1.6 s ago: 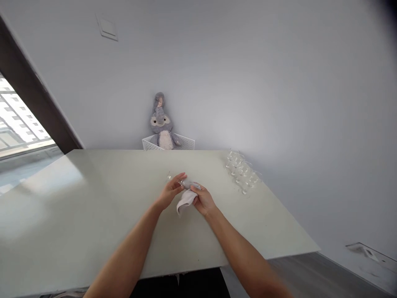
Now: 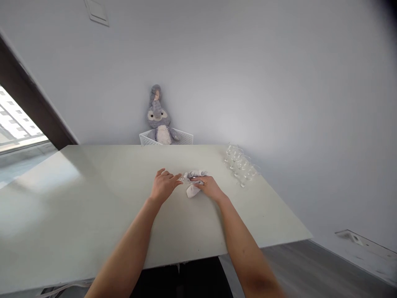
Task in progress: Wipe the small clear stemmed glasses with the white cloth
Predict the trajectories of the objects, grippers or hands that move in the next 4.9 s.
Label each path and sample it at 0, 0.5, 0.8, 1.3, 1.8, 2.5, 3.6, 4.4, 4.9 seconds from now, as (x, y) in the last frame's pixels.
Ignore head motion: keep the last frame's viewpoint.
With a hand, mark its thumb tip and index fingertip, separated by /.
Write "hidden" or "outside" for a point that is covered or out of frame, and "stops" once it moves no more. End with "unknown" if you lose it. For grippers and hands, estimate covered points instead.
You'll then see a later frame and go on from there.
white cloth: (194, 185) (189, 172) (195, 181) (195, 172) (184, 191) (191, 169) (183, 189) (173, 214) (179, 220)
small clear stemmed glass: (188, 177) (184, 175) (194, 186) (191, 177) (183, 176) (183, 176) (180, 175) (161, 170) (190, 183)
left hand: (181, 182)/(183, 176) (177, 179)/(175, 180) (186, 190)/(186, 185) (187, 184)/(190, 176) (178, 172)/(181, 170) (182, 176)/(182, 169) (177, 174)/(178, 166) (169, 171)/(159, 163) (194, 193)/(185, 172)
right hand: (195, 185)/(190, 181) (185, 189)/(180, 179) (197, 174)/(193, 177) (190, 180)/(193, 172) (185, 182)/(182, 184) (186, 185)/(184, 170) (184, 191)/(184, 187) (174, 193)/(175, 201) (188, 183)/(187, 183)

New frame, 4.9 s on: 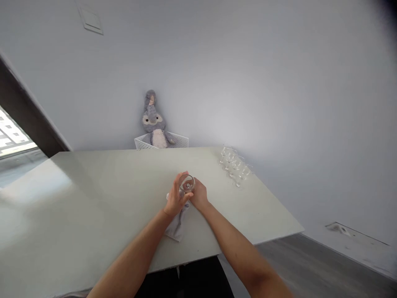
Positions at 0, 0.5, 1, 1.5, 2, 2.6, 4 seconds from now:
white cloth: (177, 223) (177, 223) (177, 223) (182, 203) (183, 212) (193, 235) (193, 235)
small clear stemmed glass: (187, 185) (244, 186) (254, 186) (253, 188) (253, 188) (253, 188) (207, 181)
left hand: (192, 194)/(183, 174) (189, 189)/(185, 175) (188, 187)/(186, 177) (188, 222)/(183, 215) (163, 208)/(163, 201) (153, 256)/(168, 246) (207, 191)/(199, 179)
right hand: (185, 185)/(184, 185) (235, 191)/(235, 196) (246, 193)/(245, 192) (219, 205)/(213, 200) (204, 197)/(201, 198) (248, 225)/(241, 225) (234, 185)/(234, 179)

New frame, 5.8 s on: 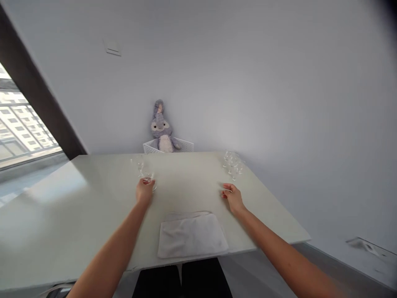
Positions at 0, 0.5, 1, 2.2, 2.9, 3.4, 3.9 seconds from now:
small clear stemmed glass: (147, 174) (132, 175) (134, 179) stops
small clear stemmed glass: (236, 169) (236, 170) (216, 173) (141, 183) (128, 185) (130, 189) (130, 189)
small clear stemmed glass: (231, 163) (231, 163) (231, 163) (217, 168) (171, 183) (126, 198) (126, 198)
left hand: (154, 181)/(149, 180) (139, 179)/(137, 179) (135, 185)/(130, 181) (150, 189)/(148, 187) (130, 191)/(128, 184) (113, 212)/(109, 205) (113, 231)/(112, 225)
right hand: (224, 192)/(223, 186) (235, 180)/(239, 172) (211, 186)/(212, 178) (212, 172)/(214, 170) (169, 192)/(168, 187) (187, 183)/(186, 178) (224, 164)/(228, 160)

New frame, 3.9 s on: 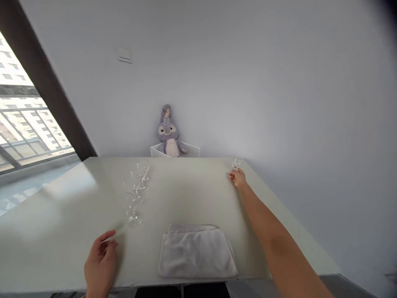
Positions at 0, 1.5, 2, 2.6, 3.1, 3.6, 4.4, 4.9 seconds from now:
white cloth: (197, 252) (197, 252) (187, 238) (187, 173) (233, 171) (228, 178) (193, 231) (271, 214)
small clear stemmed glass: (235, 168) (124, 219) (118, 219) stops
left hand: (114, 241)/(113, 234) (123, 236)/(114, 224) (120, 234)/(120, 224) unknown
right hand: (232, 172)/(237, 167) (156, 226)/(149, 221) (190, 263)/(175, 251) (181, 176)/(179, 171) (227, 168)/(227, 165) (221, 177)/(221, 174) (196, 247)/(185, 238) (267, 213)/(261, 207)

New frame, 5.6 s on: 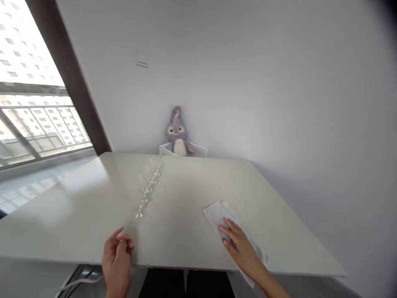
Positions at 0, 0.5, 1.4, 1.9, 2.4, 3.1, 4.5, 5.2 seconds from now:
white cloth: (232, 236) (221, 217) (203, 202) (214, 195) (225, 187) (200, 199) (198, 204) (200, 201)
small clear stemmed glass: (140, 208) (137, 205) (150, 208) (185, 189) (193, 177) (189, 181) (195, 186) (198, 187)
left hand: (126, 238)/(123, 229) (128, 213)/(136, 209) (145, 213)/(151, 206) (180, 190)/(183, 184) (187, 174)/(190, 171) (194, 182)/(191, 175) (196, 185)/(199, 182) (197, 185)/(200, 181)
right hand: (226, 240)/(221, 228) (214, 224)/(210, 213) (194, 201)/(194, 198) (208, 190)/(208, 190) (232, 178)/(227, 178) (203, 187)/(198, 180) (199, 194)/(197, 194) (200, 193)/(199, 194)

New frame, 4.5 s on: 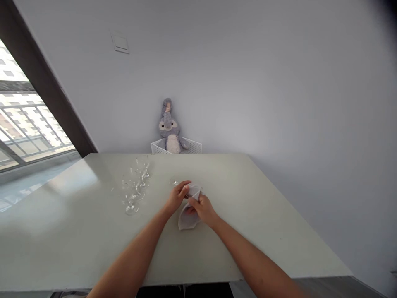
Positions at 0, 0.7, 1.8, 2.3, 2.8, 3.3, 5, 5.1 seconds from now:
white cloth: (190, 210) (193, 206) (194, 207) (194, 208) (195, 198) (204, 189) hidden (207, 202)
small clear stemmed glass: (187, 189) (191, 190) (189, 189) (190, 189) (189, 191) (181, 185) (198, 190) (196, 189)
left hand: (188, 188)/(192, 183) (189, 188)/(193, 183) (191, 190)/(194, 182) (192, 190)/(195, 184) (185, 184)/(191, 185) (176, 181)/(180, 180) (189, 191)/(193, 186) (186, 189)/(190, 184)
right hand: (191, 198)/(189, 198) (192, 197)/(191, 198) (197, 192)/(195, 195) (198, 191)/(196, 195) (194, 202)/(189, 197) (206, 187)/(201, 186) unknown

